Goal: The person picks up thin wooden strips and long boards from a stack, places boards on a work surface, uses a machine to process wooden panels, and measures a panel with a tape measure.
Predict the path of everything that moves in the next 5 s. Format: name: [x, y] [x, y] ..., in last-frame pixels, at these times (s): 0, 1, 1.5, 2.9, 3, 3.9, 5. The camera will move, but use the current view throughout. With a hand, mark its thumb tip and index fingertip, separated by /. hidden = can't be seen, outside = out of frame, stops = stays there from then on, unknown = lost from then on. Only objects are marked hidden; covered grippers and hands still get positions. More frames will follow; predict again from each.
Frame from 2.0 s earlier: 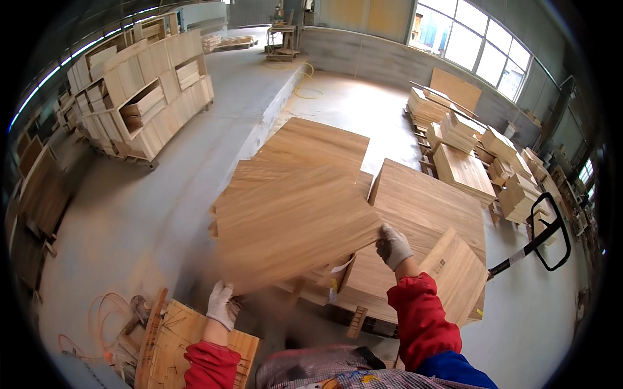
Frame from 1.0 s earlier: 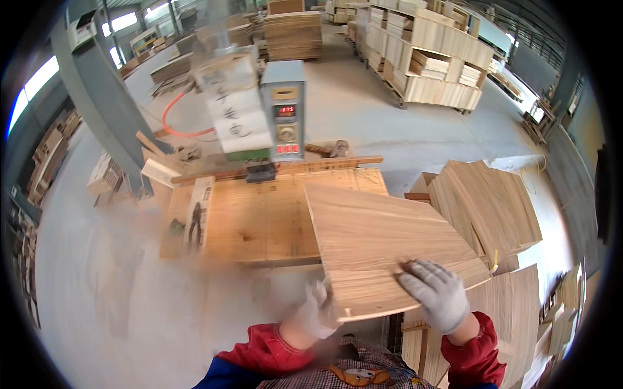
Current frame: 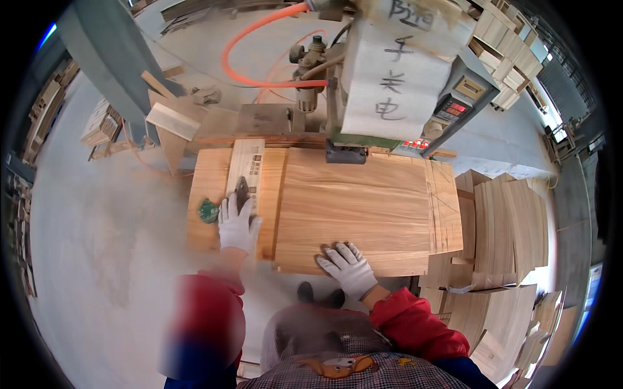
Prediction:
thin wood-grain panel: [352, 212] [337, 207] stops
left hand: [256, 219]/[248, 200] [251, 219]/[247, 205] [251, 219]/[247, 204] [277, 266]/[281, 236] [277, 266]/[281, 236] [272, 266]/[273, 233] [255, 265]/[245, 231]
right hand: [334, 272]/[322, 257] [395, 269]/[405, 228] [393, 267]/[402, 225] unknown

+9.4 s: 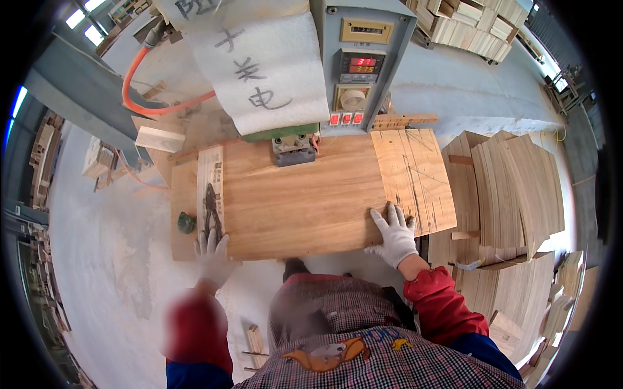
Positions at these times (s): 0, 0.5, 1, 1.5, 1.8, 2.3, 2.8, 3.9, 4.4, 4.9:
thin wood-grain panel: [305, 199] [305, 197] [304, 198] [303, 198] [300, 197] [301, 194] [390, 256] [458, 360] [440, 369] [460, 360]
thin wood-grain panel: [504, 334] [504, 334] [504, 334] [504, 334] [504, 334] [504, 334] [504, 334] [515, 350] [497, 317] [496, 298]
left hand: [237, 263]/[225, 236] [240, 264]/[225, 235] [236, 261]/[224, 233] [238, 261]/[225, 230] [241, 256]/[227, 230] [237, 253]/[225, 228] [221, 243]/[211, 227] [443, 338]/[440, 340] [448, 306]/[447, 306] [471, 299]/[456, 304]

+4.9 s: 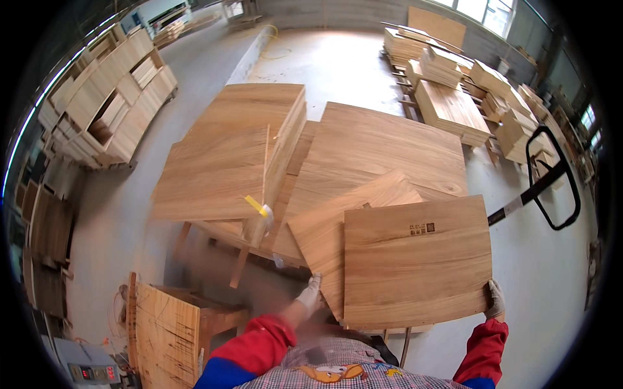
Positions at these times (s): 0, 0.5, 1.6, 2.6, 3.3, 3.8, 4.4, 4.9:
thin wood-grain panel: [419, 263] [381, 251] [350, 239] stops
thin wood-grain panel: [331, 233] [310, 225] hidden hidden hidden hidden hidden hidden
thin wood-grain panel with taped label: [214, 176] [214, 176] [218, 215] [218, 302] [265, 387] [220, 368] [187, 373] [179, 378]
left hand: [316, 272]/[327, 278] [258, 268]/[264, 267] [158, 247]/[164, 241] [177, 371]/[167, 357] [176, 376]/[185, 365] [195, 387]/[197, 378] outside outside
right hand: [490, 280]/[486, 276] [418, 223]/[416, 218] [303, 243]/[302, 242] [339, 283]/[335, 269] [302, 327]/[288, 322] [284, 330]/[278, 325] [211, 327]/[209, 323] [224, 345]/[197, 320]

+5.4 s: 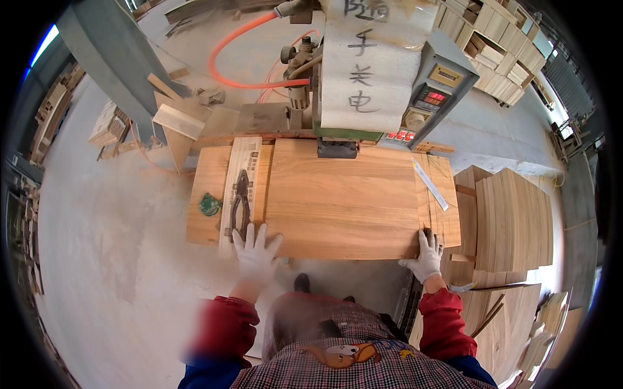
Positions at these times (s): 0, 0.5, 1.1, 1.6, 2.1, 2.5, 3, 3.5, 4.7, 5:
left hand: [280, 259]/[279, 236] [255, 222]/[252, 205] [254, 222]/[254, 207] [254, 221]/[254, 206] [250, 218]/[249, 204] [246, 216]/[246, 202] stops
right hand: [401, 263]/[422, 231] [399, 262]/[420, 228] [396, 263]/[418, 228] [396, 261]/[415, 225] [392, 257]/[411, 223] unknown

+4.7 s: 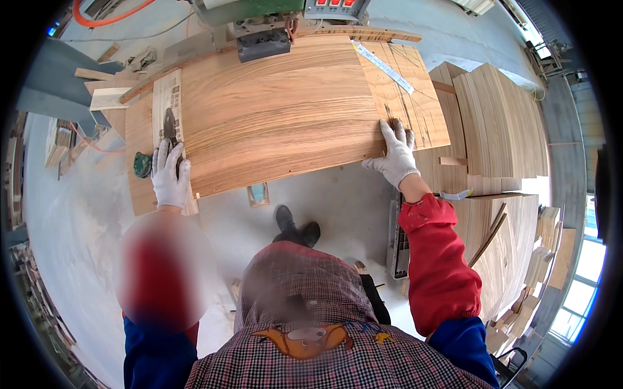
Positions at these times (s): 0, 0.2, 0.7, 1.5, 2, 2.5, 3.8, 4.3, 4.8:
right hand: [366, 168]/[385, 122] [366, 168]/[384, 123] [372, 155]/[385, 121] [366, 116]/[373, 97] [364, 122]/[379, 100] [374, 164]/[386, 129] stops

